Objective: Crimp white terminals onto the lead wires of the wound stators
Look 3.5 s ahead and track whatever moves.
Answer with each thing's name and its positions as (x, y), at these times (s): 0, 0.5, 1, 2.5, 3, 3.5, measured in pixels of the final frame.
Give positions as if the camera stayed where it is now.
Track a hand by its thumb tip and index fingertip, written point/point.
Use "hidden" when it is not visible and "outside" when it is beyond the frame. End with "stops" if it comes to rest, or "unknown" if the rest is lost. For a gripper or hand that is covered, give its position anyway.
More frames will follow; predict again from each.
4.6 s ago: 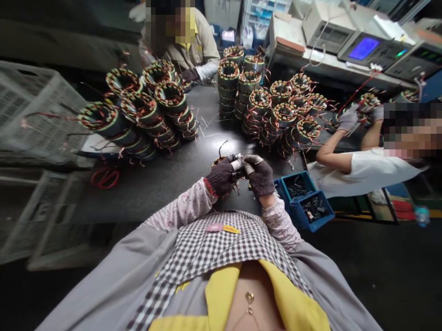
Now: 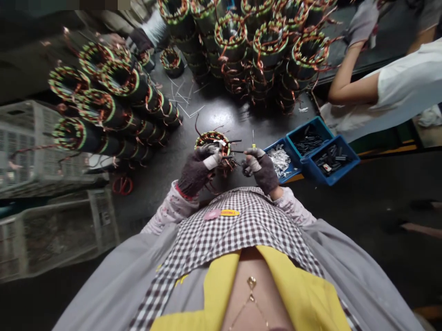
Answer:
small yellow-handled screwdriver: (253, 145) (253, 147) (253, 147) (253, 147) (253, 147) (243, 151)
left hand: (229, 157)/(220, 157) (205, 147)/(204, 135) (209, 149)/(200, 133) (212, 154)/(208, 152) (213, 155)/(211, 150) unknown

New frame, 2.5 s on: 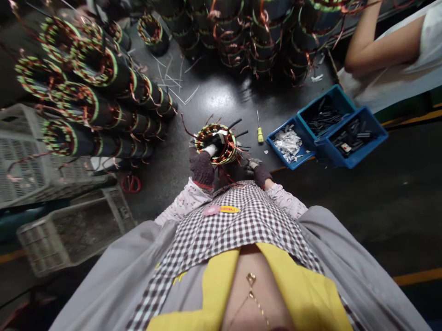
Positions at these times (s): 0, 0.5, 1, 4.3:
wound stator with lead wires: (216, 146) (216, 145) (216, 147) (205, 150)
small yellow-handled screwdriver: (260, 131) (260, 131) (248, 137) hidden
right hand: (247, 162)/(246, 161) (238, 159)/(236, 158) (233, 142)/(233, 137) (206, 156)/(206, 150)

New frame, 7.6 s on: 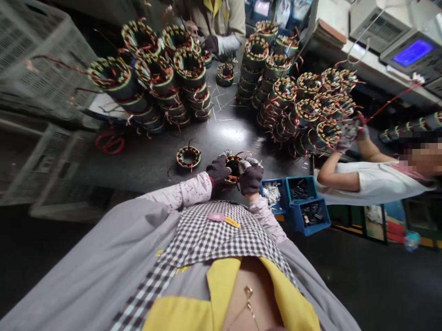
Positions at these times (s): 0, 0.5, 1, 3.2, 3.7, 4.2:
left hand: (228, 168)/(229, 153) (227, 164)/(229, 152) (230, 183)/(231, 179) (227, 184)/(229, 180) (231, 186)/(235, 172) (231, 187)/(234, 177)

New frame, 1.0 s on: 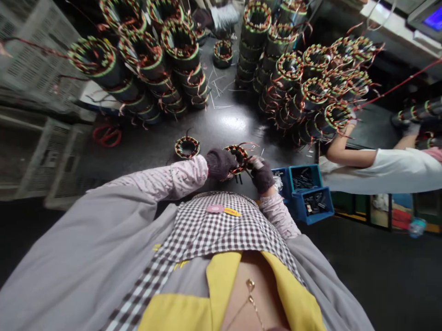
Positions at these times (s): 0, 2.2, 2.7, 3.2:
right hand: (250, 155)/(246, 162) (249, 150)/(247, 155) (240, 172)/(238, 168) (237, 174)/(233, 169)

